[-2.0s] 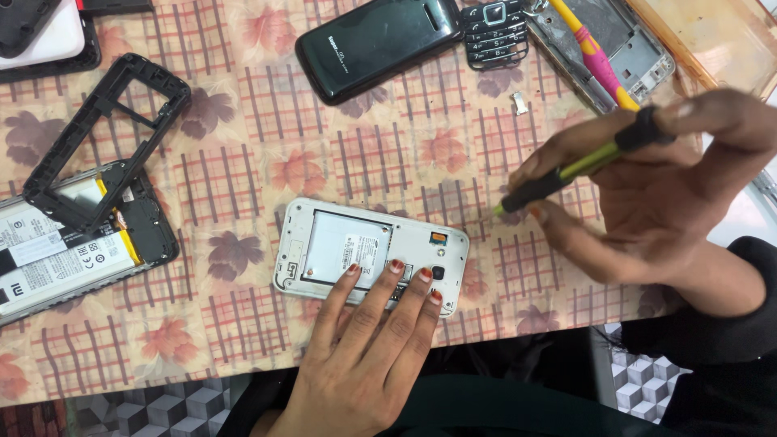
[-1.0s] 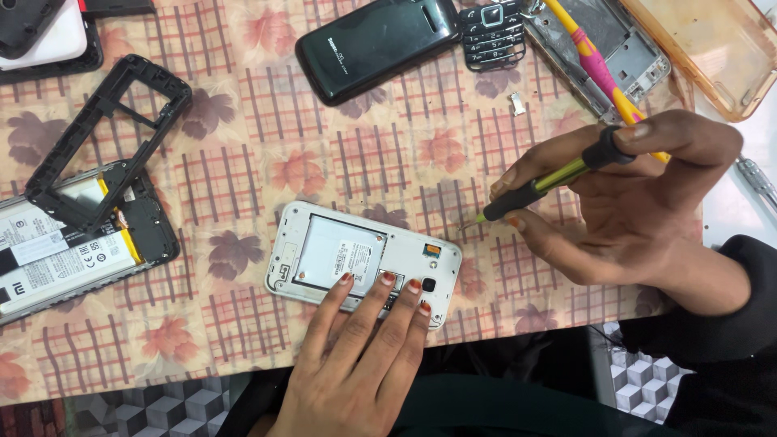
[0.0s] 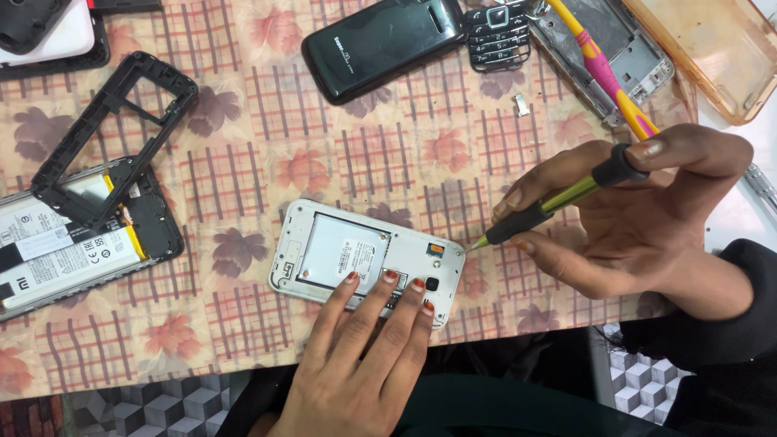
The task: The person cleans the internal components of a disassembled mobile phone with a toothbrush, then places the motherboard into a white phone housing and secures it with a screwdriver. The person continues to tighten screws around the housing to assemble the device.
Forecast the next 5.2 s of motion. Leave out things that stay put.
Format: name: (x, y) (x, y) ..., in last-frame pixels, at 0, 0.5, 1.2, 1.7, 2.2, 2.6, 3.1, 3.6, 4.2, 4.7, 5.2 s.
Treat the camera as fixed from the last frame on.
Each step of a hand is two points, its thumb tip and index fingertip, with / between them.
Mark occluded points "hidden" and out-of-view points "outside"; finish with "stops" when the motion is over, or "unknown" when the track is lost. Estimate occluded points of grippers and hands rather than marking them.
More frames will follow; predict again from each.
white smartphone with back cover off: (367, 263) (367, 264) (364, 263) (371, 263) (370, 263) (370, 264) (372, 263) (369, 261) (374, 264) (353, 244) (361, 242)
green and black screwdriver: (559, 202) (558, 203) (527, 259) (528, 230) (531, 255) (512, 314) (521, 267) (540, 296) (504, 145) (472, 167) (499, 194)
left hand: (419, 341)/(419, 325) (415, 340)/(421, 316) (418, 340)/(420, 312) (424, 344)/(424, 321) (421, 343)/(420, 320) (422, 341)/(422, 318) (422, 346)/(424, 320) (417, 343)/(422, 316) (418, 334)/(413, 275) (419, 308)/(409, 294) (344, 287)/(309, 249)
right hand: (533, 231)/(613, 156) (546, 235)/(620, 179) (530, 307)/(519, 261) (517, 271)/(534, 235) (544, 290)/(510, 257) (529, 341)/(543, 336) (540, 306)/(518, 302) (541, 312)/(486, 276) (497, 186)/(474, 122) (487, 191)/(451, 166) (459, 252)/(474, 221)

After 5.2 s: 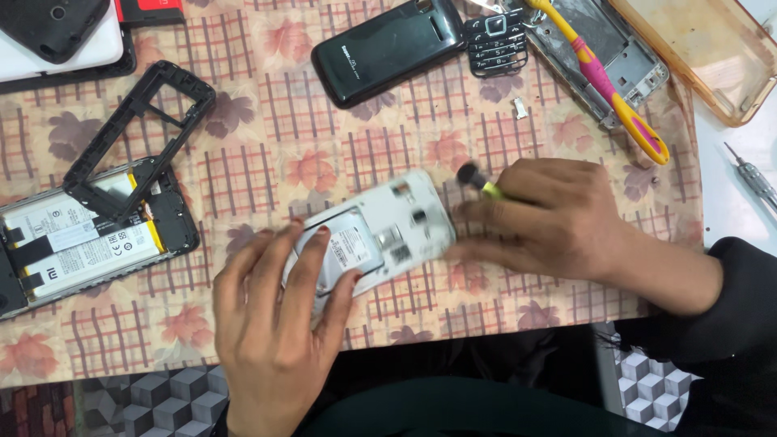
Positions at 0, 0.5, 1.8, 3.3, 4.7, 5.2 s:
white smartphone with back cover off: (364, 238) (412, 230) (407, 219) stops
green and black screwdriver: (495, 193) (494, 165) (536, 262) (526, 265) (519, 244) (522, 261)
left hand: (347, 281)/(314, 243) (418, 355)/(403, 307) (425, 322)/(412, 275) stops
right hand: (458, 248)/(473, 219) (485, 189)/(465, 171) (551, 242)/(482, 271) (530, 295)/(572, 257) (518, 270)/(560, 217) (535, 283)/(574, 241)

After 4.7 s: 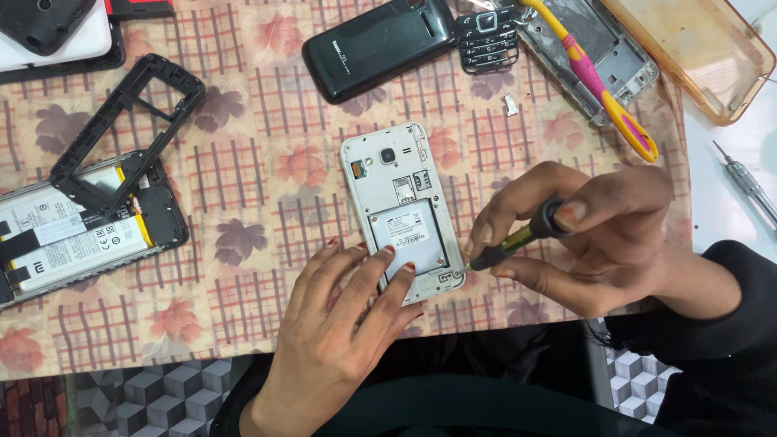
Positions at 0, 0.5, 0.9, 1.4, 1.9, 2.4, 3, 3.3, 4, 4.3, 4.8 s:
white smartphone with back cover off: (403, 216) (402, 217) (401, 215) (402, 216) (399, 217) (400, 215) (402, 214) (400, 213) (407, 211) (407, 210) (417, 208)
green and black screwdriver: (516, 240) (519, 257) (517, 256) (528, 239) (502, 206) (492, 252) (474, 254) (458, 253) (544, 151) (560, 250) (554, 273)
right hand: (515, 267)/(558, 212) (532, 280)/(572, 237) (517, 288)/(573, 230) (526, 272)/(596, 201) (506, 231)/(553, 159) (481, 285)/(469, 272) (500, 287)/(460, 263) (474, 273)/(463, 259) (550, 185)/(501, 176) (552, 261)/(551, 236) (541, 310)/(513, 286)

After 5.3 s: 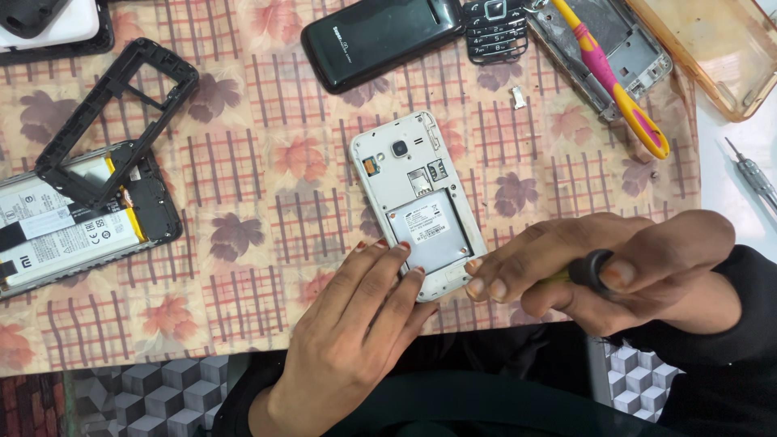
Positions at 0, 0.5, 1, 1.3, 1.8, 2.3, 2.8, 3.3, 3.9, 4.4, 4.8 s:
green and black screwdriver: (559, 276) (530, 314) (529, 293) (538, 316) (540, 308) (538, 288) (548, 289) (552, 286) (552, 287) (537, 294) (549, 282)
right hand: (550, 305)/(561, 295) (560, 372)/(514, 328) (547, 318)/(600, 284) (533, 348)/(597, 325) (550, 326)/(523, 301) (551, 298)/(513, 304) (592, 287)/(526, 302) (580, 311)/(541, 306) (597, 293)/(540, 297) (546, 332)/(570, 315) (541, 298)/(606, 259)

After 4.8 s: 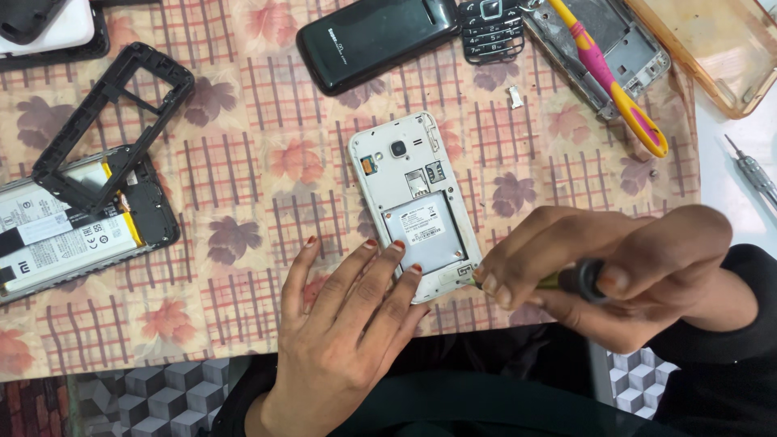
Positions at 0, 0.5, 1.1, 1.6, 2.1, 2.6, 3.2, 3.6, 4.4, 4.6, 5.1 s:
green and black screwdriver: (546, 282) (575, 266) (561, 153) (534, 261) (460, 297) (446, 333) (454, 312) (458, 327) (479, 258) (452, 254) (445, 253)
left hand: (422, 312)/(409, 275) (423, 312)/(410, 276) (422, 318)/(406, 269) (421, 313)/(408, 266) (417, 304)/(406, 267) (419, 314)/(404, 274) (408, 309)/(403, 281) (397, 298)/(399, 281) (410, 298)/(402, 283) (411, 298)/(396, 287) (398, 288)/(388, 283)
right hand: (539, 297)/(603, 259) (569, 281)/(702, 215) (559, 177)/(621, 124) (520, 278)/(640, 220) (465, 328)/(478, 300) (478, 368)/(502, 366) (500, 353)/(512, 337) (483, 372)/(516, 350) (484, 278)/(479, 268) (446, 286)/(429, 282) (437, 304)/(428, 281)

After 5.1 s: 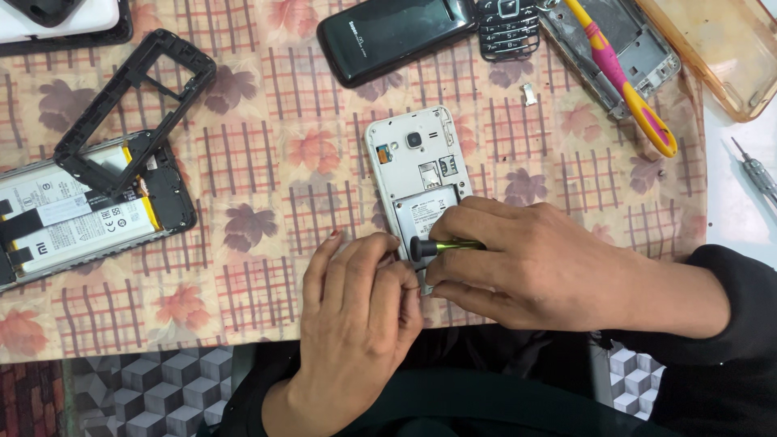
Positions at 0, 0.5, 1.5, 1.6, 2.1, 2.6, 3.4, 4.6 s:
white smartphone with back cover off: (422, 199) (422, 200) (426, 198) (426, 198) (428, 202) (420, 198) (378, 226) (378, 234)
green and black screwdriver: (459, 246) (473, 258) (452, 291) (441, 302) (510, 203) (518, 111) (561, 144) (535, 213)
left hand: (410, 281)/(401, 275) (429, 312)/(411, 296) (378, 271)/(387, 255) (378, 270)/(390, 249) (438, 286)/(425, 245) (405, 290)/(415, 255) (368, 304)/(382, 258) (374, 311)/(383, 267)
right hand: (450, 298)/(442, 274) (438, 331)/(433, 297) (434, 320)/(443, 303) (443, 323)/(435, 311) (474, 214)/(470, 206) (524, 143)/(472, 113) (532, 160)/(515, 187) (536, 232)/(589, 197)

